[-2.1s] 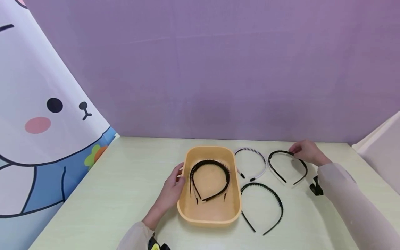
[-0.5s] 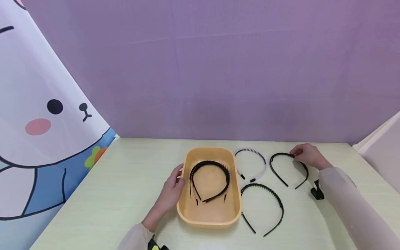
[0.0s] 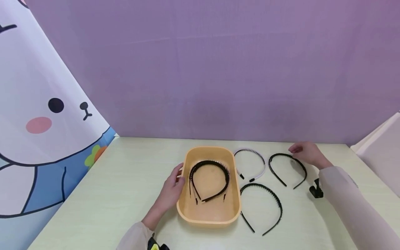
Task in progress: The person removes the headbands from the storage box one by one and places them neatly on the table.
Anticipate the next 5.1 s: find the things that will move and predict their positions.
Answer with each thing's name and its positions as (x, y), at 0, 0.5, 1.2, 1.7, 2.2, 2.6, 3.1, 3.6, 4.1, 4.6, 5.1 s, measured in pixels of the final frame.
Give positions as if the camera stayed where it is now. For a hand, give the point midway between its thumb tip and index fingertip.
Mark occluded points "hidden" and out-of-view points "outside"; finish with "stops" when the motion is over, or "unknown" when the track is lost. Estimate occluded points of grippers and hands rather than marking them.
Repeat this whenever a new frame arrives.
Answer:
right hand: (290, 153) (288, 151) (282, 155) (277, 157) (271, 159) (260, 160) (247, 161) (235, 159) (221, 159) (214, 161) (212, 162)

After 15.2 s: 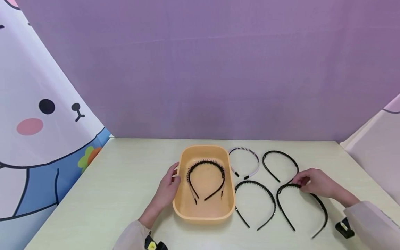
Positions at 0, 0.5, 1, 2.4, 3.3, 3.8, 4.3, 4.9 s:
right hand: (297, 188) (297, 188) (297, 188) (282, 176) (265, 169) (255, 165) (247, 162) (234, 157)

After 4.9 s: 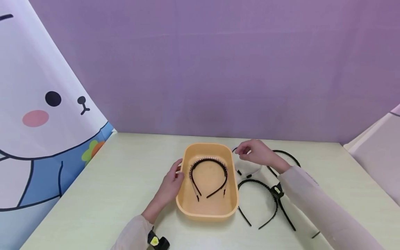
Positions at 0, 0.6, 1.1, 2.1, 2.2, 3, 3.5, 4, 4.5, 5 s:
right hand: (237, 156) (227, 153) (219, 153) (212, 157) (212, 158) (215, 161) (216, 159) (215, 161) (213, 158) (212, 157)

